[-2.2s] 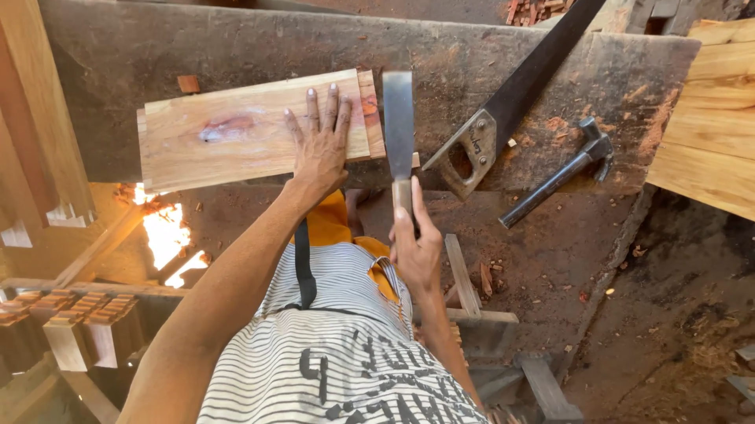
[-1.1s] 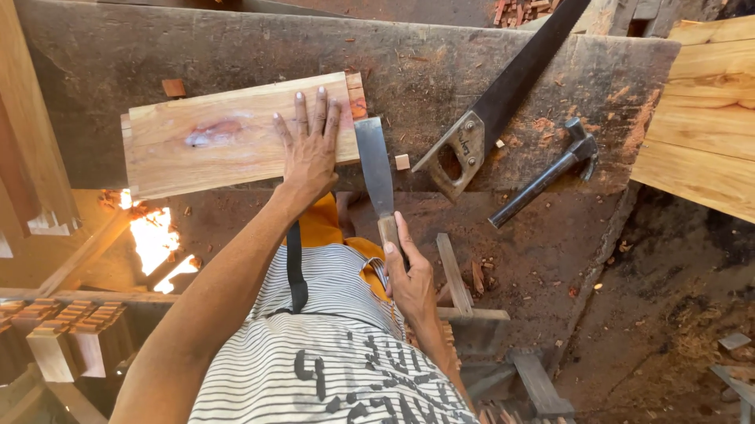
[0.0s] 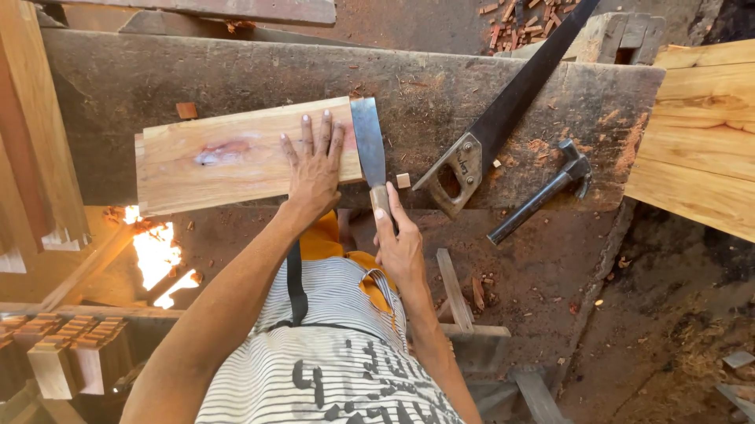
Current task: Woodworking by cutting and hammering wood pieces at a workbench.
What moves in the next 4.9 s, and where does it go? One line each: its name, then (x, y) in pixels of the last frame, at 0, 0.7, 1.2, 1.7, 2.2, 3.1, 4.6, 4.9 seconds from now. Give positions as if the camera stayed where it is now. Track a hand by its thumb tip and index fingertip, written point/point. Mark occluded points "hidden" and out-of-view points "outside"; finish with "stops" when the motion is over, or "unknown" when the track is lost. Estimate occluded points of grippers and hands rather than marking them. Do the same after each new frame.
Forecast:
wooden board with tenon ends: (250, 155) (239, 135) (251, 149) (245, 155) (250, 162) (158, 23) (320, 103) (324, 107)
wide chisel with wooden handle: (374, 171) (430, 190) (433, 154) (423, 142) (182, 126) stops
hand saw with wooden handle: (499, 121) (499, 121) (499, 121) (499, 121) (499, 121) (499, 121) (450, 276) (457, 308)
left hand: (330, 186)/(340, 127) (323, 139)/(337, 86) (327, 174)/(342, 115) (321, 188)/(346, 135) (332, 186)/(344, 130) (236, 100)/outside (389, 124)/(416, 87) (382, 132)/(414, 86)
right hand: (379, 212)/(390, 184) (417, 252)/(443, 216) (402, 205)/(408, 197) (385, 169)/(398, 176) (412, 186)/(430, 173) (269, 180)/(283, 168) (441, 342)/(453, 316) (449, 381)/(461, 352)

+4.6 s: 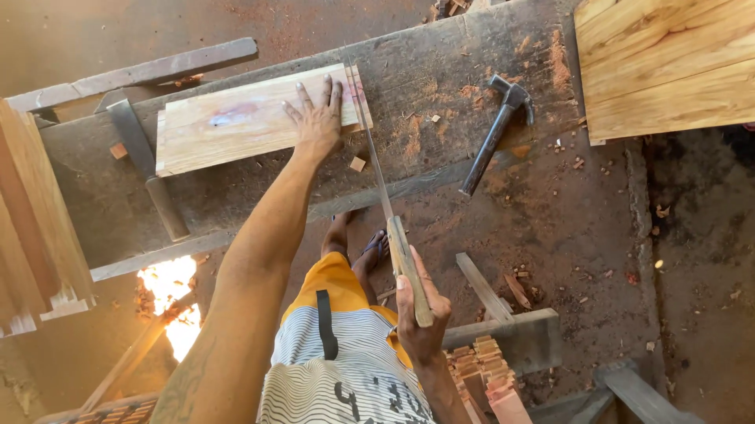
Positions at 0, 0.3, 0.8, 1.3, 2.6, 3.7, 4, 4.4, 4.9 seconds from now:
hand saw with wooden handle: (387, 203) (391, 222) (387, 223) (385, 211) (395, 203) (411, 115) (404, 102) (399, 98) (382, 99)
left hand: (331, 121)/(339, 79) (322, 126)/(334, 76) (313, 126)/(335, 76) (315, 126)/(337, 77) (331, 128)/(337, 77) (349, 147)/(327, 76) (321, 158)/(310, 73) (315, 135)/(308, 102) (320, 112)/(299, 76)
right hand: (407, 279)/(414, 251) (420, 312)/(426, 278) (412, 305)/(417, 276) (407, 293)/(414, 261) (416, 287)/(426, 255) (437, 223)/(446, 193) (429, 193)/(439, 169) (421, 194)/(430, 171) (407, 192)/(419, 170)

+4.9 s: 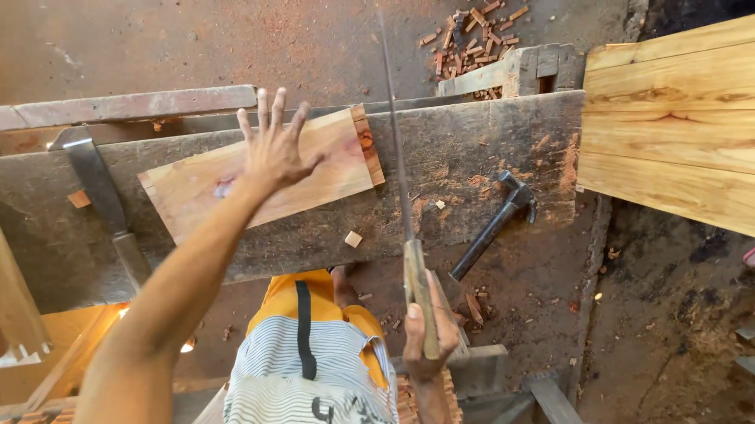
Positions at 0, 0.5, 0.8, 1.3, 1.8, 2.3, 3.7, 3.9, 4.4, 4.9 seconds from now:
wooden board with tenon ends: (264, 174) (263, 191) (264, 190) (268, 193) (271, 190) (271, 183) (283, 184) (290, 184) stops
hand saw with wooden handle: (406, 206) (383, 217) (391, 240) (369, 168) (390, 226) (397, 254) (389, 207) (380, 154) (379, 158) (401, 231)
left hand: (326, 157)/(305, 110) (339, 144)/(318, 115) (340, 142)/(318, 112) (341, 148)/(323, 120) (345, 146)/(326, 119) (345, 142)/(328, 115) (349, 146)/(333, 120) (353, 148)/(339, 123) stops
right hand: (418, 307)/(432, 275) (410, 300)/(416, 270) (421, 331)/(422, 302) (388, 237)/(398, 206) (407, 305)/(414, 279) (434, 356)/(442, 335) (408, 283)/(412, 258) (397, 228)/(404, 198) (394, 224)/(399, 196) (422, 307)/(426, 280)

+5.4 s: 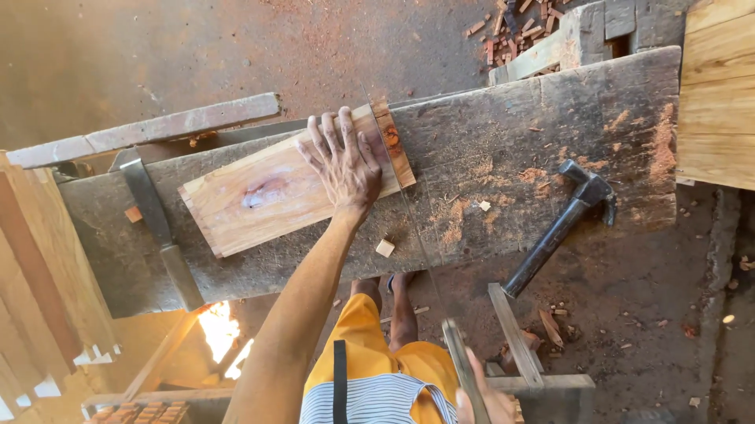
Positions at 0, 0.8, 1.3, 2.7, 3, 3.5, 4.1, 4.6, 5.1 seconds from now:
wooden board with tenon ends: (297, 180) (300, 186) (301, 182) (271, 171) (276, 177) (290, 173) (298, 173) (294, 175) (303, 174)
hand saw with wooden handle: (436, 294) (390, 165) (418, 239) (387, 162) (386, 161) (429, 262) (412, 221) (375, 118) (404, 201)
right hand: (470, 386)/(475, 353) (410, 250)/(419, 214) (442, 328)/(445, 299) (394, 224)/(413, 193) (397, 225)/(412, 196) (461, 367)/(468, 327) (436, 304)/(450, 269) (386, 166)/(392, 140) (425, 290)/(433, 258)

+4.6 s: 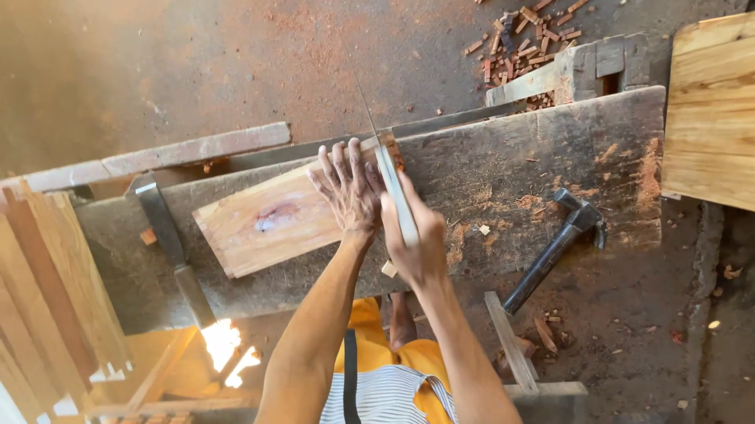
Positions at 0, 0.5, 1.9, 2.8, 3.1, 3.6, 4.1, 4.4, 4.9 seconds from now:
wooden board with tenon ends: (301, 205) (310, 204) (318, 280) (293, 211) (319, 195) (402, 186) (403, 190) (381, 191) (388, 190)
hand saw with wooden handle: (383, 159) (410, 231) (485, 262) (512, 270) (547, 280) (558, 277) (398, 273) (304, 256) (294, 263)
left hand: (370, 169)/(352, 143) (367, 166)/(348, 138) (395, 291)/(400, 257) (212, 185)/(146, 193) (200, 168)/(188, 173) (296, 184)/(286, 176) (297, 177)/(301, 174) (284, 172)/(295, 170) (291, 167)/(299, 173)
right hand: (395, 205)/(400, 178) (433, 318)/(440, 287) (485, 371)/(500, 336) (541, 391)/(510, 404) (573, 409)/(541, 420) (588, 405)/(580, 356) (415, 408)/(401, 396) (325, 359)/(341, 321) (306, 357)/(322, 322)

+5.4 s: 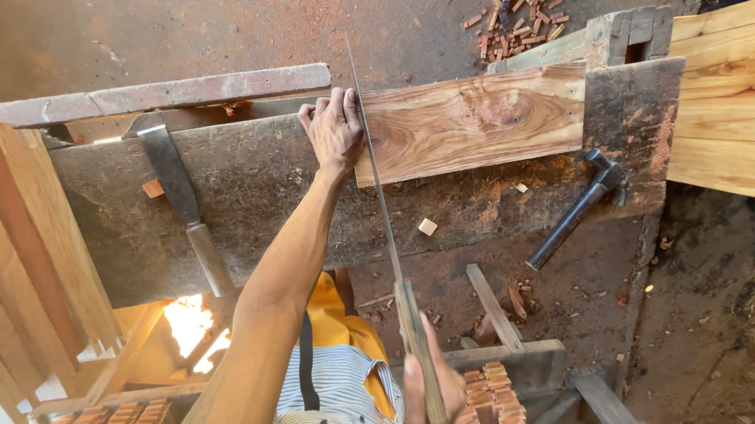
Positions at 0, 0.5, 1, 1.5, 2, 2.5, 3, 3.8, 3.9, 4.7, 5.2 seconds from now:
wooden board with tenon ends: (458, 126) (462, 129) (465, 121) (471, 114) (469, 116) (470, 117) (470, 116) (471, 119) (470, 113) (470, 119) (464, 120)
hand saw with wooden handle: (392, 247) (383, 201) (379, 186) (381, 196) (388, 242) (390, 258) (393, 265) (375, 174) (373, 160) (399, 265) (395, 246)
right hand: (415, 356)/(425, 317) (401, 295)/(413, 260) (400, 279)/(410, 249) (397, 289)/(409, 257) (404, 342)/(413, 307) (397, 295)/(409, 267) (405, 375)/(423, 345) (388, 262)/(399, 233) (384, 250)/(398, 220) (415, 364)/(429, 328) (407, 337)/(420, 301)

